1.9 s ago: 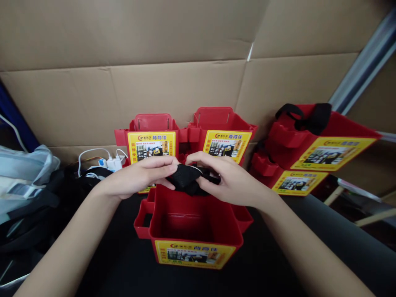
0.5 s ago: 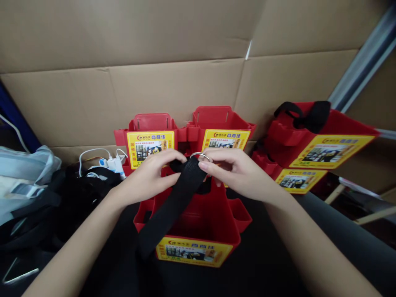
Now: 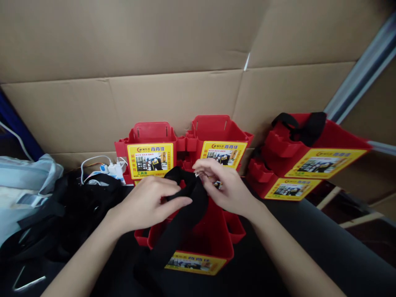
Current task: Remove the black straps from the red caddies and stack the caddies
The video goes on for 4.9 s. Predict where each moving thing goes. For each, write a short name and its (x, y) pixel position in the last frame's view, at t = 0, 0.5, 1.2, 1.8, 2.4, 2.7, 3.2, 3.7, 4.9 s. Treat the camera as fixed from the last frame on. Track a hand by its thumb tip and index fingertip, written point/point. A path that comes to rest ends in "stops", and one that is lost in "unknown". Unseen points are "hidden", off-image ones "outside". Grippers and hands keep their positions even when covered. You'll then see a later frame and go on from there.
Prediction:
red caddy with yellow label: (199, 235) (199, 235) (171, 242) (173, 238) (179, 239) (176, 235) (185, 232) (186, 233) (178, 232)
black strap with metal rings: (189, 202) (185, 189) (183, 184) (163, 205) (165, 209) (203, 228) (224, 217) (249, 205) (175, 227)
left hand: (186, 197)/(165, 205) (171, 182)/(175, 181) (166, 182)/(171, 154) (125, 178)/(130, 170) (160, 187)/(162, 191) (164, 187)/(164, 191) (170, 187)/(171, 191) (171, 189)/(172, 192) (162, 189)/(164, 191)
right hand: (203, 176)/(193, 168) (199, 188)/(193, 193) (212, 185)/(234, 191) (227, 191)/(231, 198) (155, 220)/(162, 215) (245, 244)/(234, 237) unknown

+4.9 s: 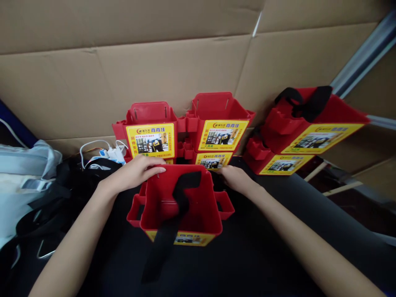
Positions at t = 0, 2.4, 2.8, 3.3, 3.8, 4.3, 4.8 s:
red caddy with yellow label: (183, 205) (156, 183) stops
black strap with metal rings: (178, 202) (180, 244) (32, 195) (85, 194) hidden hidden hidden
red caddy with yellow label: (314, 124) (314, 124) (314, 124) (289, 173) (268, 215) (212, 227) (216, 225)
black strap with metal rings: (306, 102) (306, 102) (306, 102) (306, 102) (258, 188) (213, 194) (203, 220)
left hand: (165, 169)/(167, 171) (145, 243)/(140, 186) (48, 180)/(45, 179) (75, 184)/(73, 160) (154, 222)/(166, 192) (177, 229)/(179, 230) (181, 231)/(188, 210)
right hand: (219, 175)/(214, 175) (184, 239)/(177, 238) (166, 202)/(151, 169) unknown

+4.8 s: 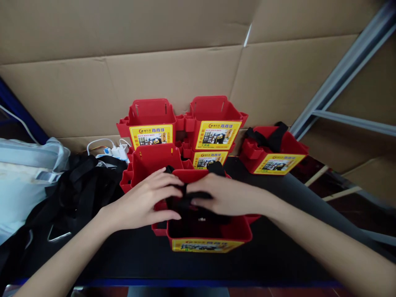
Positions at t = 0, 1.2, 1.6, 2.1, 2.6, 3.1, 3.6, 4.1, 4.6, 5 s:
black strap with metal rings: (192, 200) (183, 155) (195, 159) (193, 162) (193, 163) (186, 158) (212, 119) (197, 171) (200, 175) (204, 168)
left hand: (175, 214)/(182, 197) (158, 141)/(159, 129) (189, 165)/(190, 155) (186, 160)/(182, 162) (189, 161)/(189, 151) (184, 161)/(183, 154) (160, 148)/(158, 143) (182, 158)/(187, 156) (191, 165)/(192, 161) (153, 141)/(151, 138)
right hand: (198, 201)/(193, 205) (198, 161)/(198, 160) (203, 163)/(204, 161) (204, 177)/(190, 148) (195, 166)/(182, 149) (196, 161)/(193, 165) (266, 110)/(262, 116) (192, 169)/(186, 144) (193, 165)/(189, 164) (210, 183)/(207, 187)

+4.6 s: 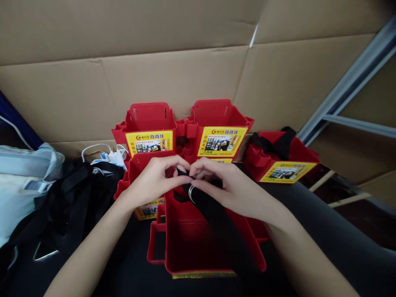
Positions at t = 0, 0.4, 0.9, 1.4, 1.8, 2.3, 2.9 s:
red caddy with yellow label: (209, 233) (209, 233) (209, 233) (209, 233) (205, 232) (201, 237) (199, 241)
black strap with metal rings: (204, 198) (209, 191) (196, 182) (213, 194) (221, 200) (210, 185) (175, 210)
left hand: (193, 179)/(194, 174) (151, 150)/(148, 146) (139, 152)/(136, 157) (177, 184)/(177, 174) (176, 187)/(180, 187) (176, 185)/(178, 191) (177, 186)/(178, 191)
right hand: (195, 181)/(190, 179) (216, 203)/(212, 207) (235, 207)/(230, 210) unknown

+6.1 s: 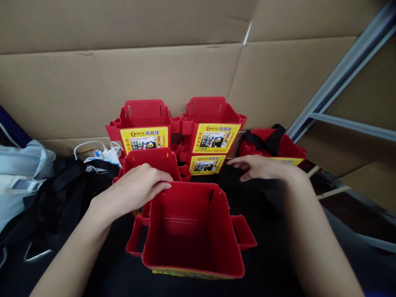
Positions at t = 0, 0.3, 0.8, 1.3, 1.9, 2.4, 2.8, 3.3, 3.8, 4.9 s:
red caddy with yellow label: (191, 229) (192, 230) (203, 238) (235, 179) (222, 176) stops
black strap with metal rings: (238, 181) (238, 191) (260, 195) (302, 219) (179, 232) (72, 180) (84, 176) hidden hidden hidden
red caddy with yellow label: (272, 148) (272, 148) (272, 148) (272, 148) (272, 148) (272, 148) (272, 148) (304, 173) (230, 238) (179, 224)
black strap with metal rings: (266, 140) (266, 140) (266, 140) (266, 140) (266, 140) (266, 140) (266, 140) (303, 153) (221, 216) (167, 189)
left hand: (170, 182)/(167, 193) (170, 182)/(169, 190) (188, 277)/(192, 271) (232, 195)/(228, 191) (205, 257)/(196, 215) (76, 174)/(56, 156) (84, 178)/(82, 163) (129, 198)/(139, 188) (136, 205)/(147, 186) (150, 166)/(161, 160)
right hand: (222, 177)/(212, 161) (230, 178)/(222, 180) (253, 199)/(251, 191) (288, 215)/(290, 214) (160, 254)/(154, 231) (152, 193)/(149, 191) (180, 177)/(173, 164) (312, 185)/(305, 180) (229, 277)/(230, 258) (183, 163)/(184, 170)

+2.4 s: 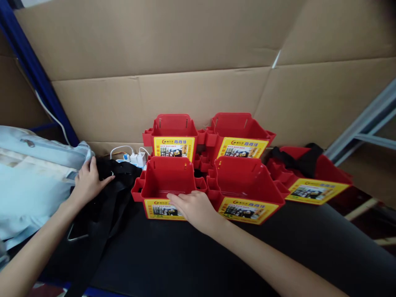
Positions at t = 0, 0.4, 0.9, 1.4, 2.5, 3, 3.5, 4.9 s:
black strap with metal rings: (108, 177) (118, 175) hidden hidden hidden hidden hidden hidden
red caddy with yellow label: (309, 177) (309, 177) (350, 203) (261, 258) (211, 229) stops
black strap with metal rings: (298, 160) (298, 160) (348, 179) (249, 233) (198, 195) (212, 183) (200, 171) (208, 179)
left hand: (113, 172)/(100, 155) (118, 176)/(118, 163) (155, 201)/(165, 192) (163, 207)/(174, 191) (184, 172)/(195, 168) (208, 185)/(203, 184) (190, 154)/(181, 149) (208, 186)/(210, 184)
right hand: (176, 199)/(173, 197) (207, 187)/(199, 174) (364, 219)/(352, 211) outside/(259, 281) (214, 173)/(215, 180) (230, 159)/(231, 137) (211, 186)/(208, 175) (215, 184)/(208, 179)

